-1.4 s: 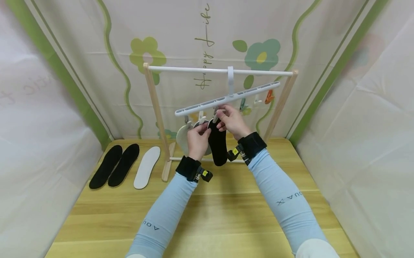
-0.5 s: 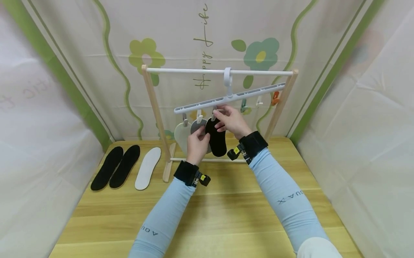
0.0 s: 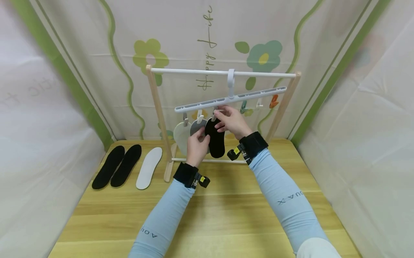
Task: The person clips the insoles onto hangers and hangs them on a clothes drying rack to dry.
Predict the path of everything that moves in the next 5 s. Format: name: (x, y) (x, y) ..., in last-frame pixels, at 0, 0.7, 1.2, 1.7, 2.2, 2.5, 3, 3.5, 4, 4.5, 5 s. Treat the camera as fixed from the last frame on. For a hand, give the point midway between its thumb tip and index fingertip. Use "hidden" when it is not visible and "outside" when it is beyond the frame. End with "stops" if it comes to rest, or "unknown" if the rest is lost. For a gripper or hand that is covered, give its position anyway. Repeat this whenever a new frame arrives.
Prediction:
white clip hanger: (231, 99) (225, 99) stops
left hand: (206, 131) (201, 131) (198, 131) (198, 132) (196, 132) (196, 132) (191, 142) (162, 172) (139, 182) (132, 173) (138, 159)
right hand: (215, 109) (209, 109) (206, 109) (211, 108) (221, 113) (231, 121) (248, 145) (259, 170) (264, 184) (263, 193) (265, 196)

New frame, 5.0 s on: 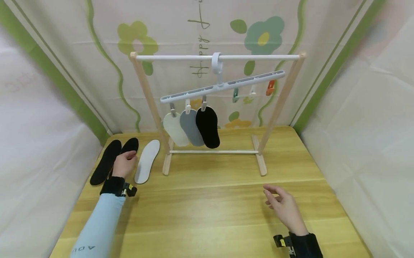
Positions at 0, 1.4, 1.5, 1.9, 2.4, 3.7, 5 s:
white insole: (147, 161) (149, 164) (149, 163) (145, 163) (147, 164) (191, 164) (220, 139)
left hand: (133, 155) (142, 156) (140, 155) (135, 152) (136, 156) (181, 160) (210, 137)
right hand: (266, 190) (269, 193) (267, 193) (266, 193) (266, 194) (261, 170) (240, 98)

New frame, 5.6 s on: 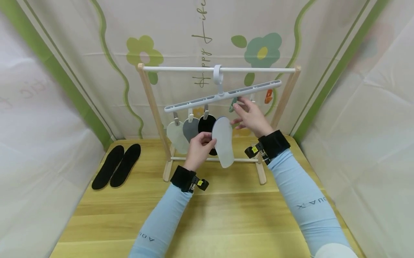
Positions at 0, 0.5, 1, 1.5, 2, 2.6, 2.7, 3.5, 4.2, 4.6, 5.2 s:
white insole: (223, 142) (223, 140) (223, 141) (222, 140) (223, 139) (225, 137) (225, 137) (225, 134) (227, 131) stops

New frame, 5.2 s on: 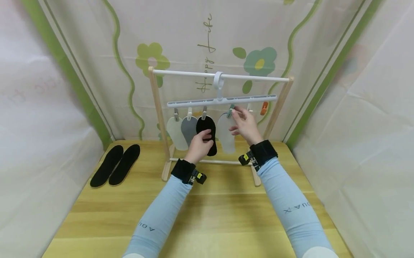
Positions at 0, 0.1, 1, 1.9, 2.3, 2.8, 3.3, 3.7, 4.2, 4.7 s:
black insole: (125, 165) (125, 165) (125, 165) (125, 165) (125, 165) (125, 165) (125, 165) (132, 152) stops
left hand: (211, 135) (208, 136) (162, 154) (124, 168) (118, 163) (117, 153) (123, 151) (124, 154) (125, 155) (125, 151)
right hand: (234, 108) (235, 109) (244, 143) (252, 168) (257, 174) (263, 178) (266, 183) (265, 185) (265, 187) (265, 189)

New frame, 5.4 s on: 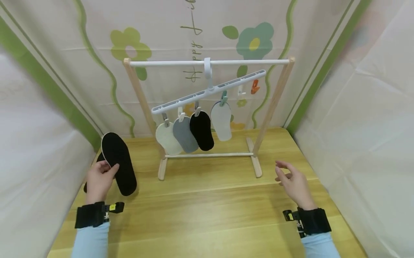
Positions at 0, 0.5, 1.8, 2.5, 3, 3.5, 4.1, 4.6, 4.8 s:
black insole: (120, 164) (127, 168) (174, 178) (185, 176) (186, 177) (186, 179) stops
left hand: (111, 165) (125, 170) (174, 179) (185, 179) (187, 180) stops
right hand: (278, 166) (275, 149) (250, 91) (239, 83) (236, 79) (232, 81) (230, 79) stops

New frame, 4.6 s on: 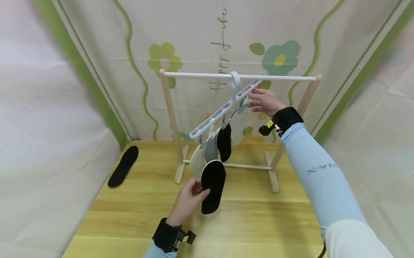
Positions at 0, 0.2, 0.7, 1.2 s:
black insole: (213, 186) (213, 185) (216, 187) (226, 178)
left hand: (208, 189) (208, 188) (210, 189) (221, 181)
right hand: (248, 92) (250, 92) (256, 98) (259, 103)

